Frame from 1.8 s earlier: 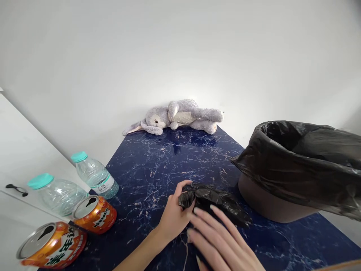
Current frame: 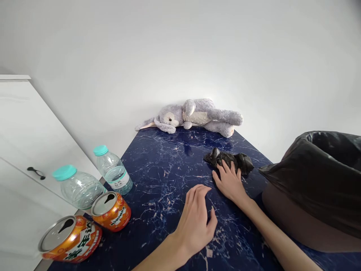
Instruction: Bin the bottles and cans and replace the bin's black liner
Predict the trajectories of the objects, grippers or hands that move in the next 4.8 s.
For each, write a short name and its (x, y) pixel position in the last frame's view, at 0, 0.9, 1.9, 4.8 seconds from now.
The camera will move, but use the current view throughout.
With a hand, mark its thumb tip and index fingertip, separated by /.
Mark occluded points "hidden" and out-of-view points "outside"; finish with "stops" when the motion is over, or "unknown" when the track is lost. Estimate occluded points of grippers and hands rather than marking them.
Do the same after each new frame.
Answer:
folded spare black bag: (228, 162) (252, 160) (252, 159) hidden
brown waste bin: (316, 211) (316, 211) (316, 211) (236, 179)
black bin liner: (322, 177) (322, 177) (322, 177) (247, 156)
left hand: (210, 210)/(213, 189) (211, 207)/(213, 189) (206, 203)/(209, 186) (190, 185)/(194, 175)
right hand: (215, 172)/(218, 165) (225, 167)/(236, 162) (207, 179)/(202, 168) (256, 193)/(249, 183)

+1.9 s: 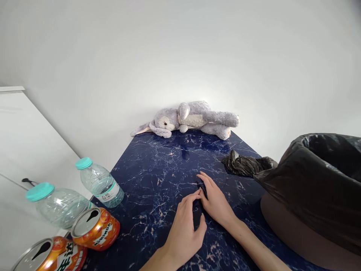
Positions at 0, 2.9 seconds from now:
brown waste bin: (317, 218) (232, 188)
black bin liner: (322, 181) (242, 163)
left hand: (200, 216)/(203, 197) (181, 198)/(187, 185)
right hand: (202, 188)/(197, 175) (253, 205)/(245, 192)

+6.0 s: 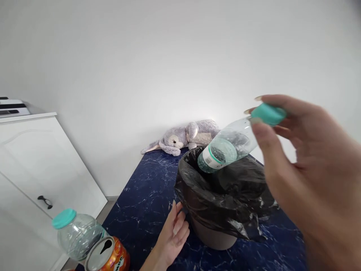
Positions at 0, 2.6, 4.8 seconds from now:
clear bottle with teal cap: (81, 236) (81, 236) (221, 176)
right hand: (247, 133)/(249, 107) (52, 248)/(47, 216) (217, 162)/(214, 165)

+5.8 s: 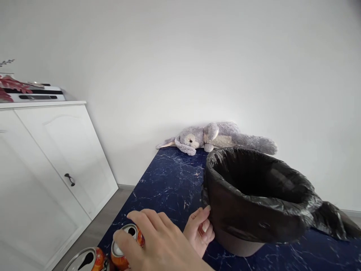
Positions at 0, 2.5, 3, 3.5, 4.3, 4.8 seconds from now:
orange soda can: (126, 247) (227, 175) stops
orange soda can: (87, 262) hidden (105, 249) (229, 136) (252, 178) (252, 178)

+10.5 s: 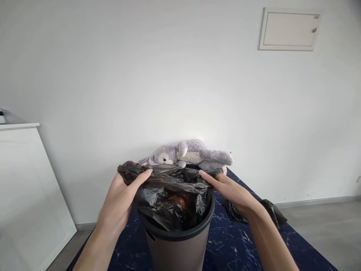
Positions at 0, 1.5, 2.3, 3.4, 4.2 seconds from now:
black bin liner: (174, 194) (180, 196) (169, 205) (172, 215) (179, 207)
left hand: (155, 166)/(148, 168) (173, 182)/(174, 167) (142, 172)/(150, 171) (185, 230)/(184, 188) (162, 172)/(161, 196)
right hand: (201, 171)/(204, 183) (184, 187)/(196, 213) (181, 201)/(186, 230) (177, 204)/(190, 235) (200, 168)/(196, 191)

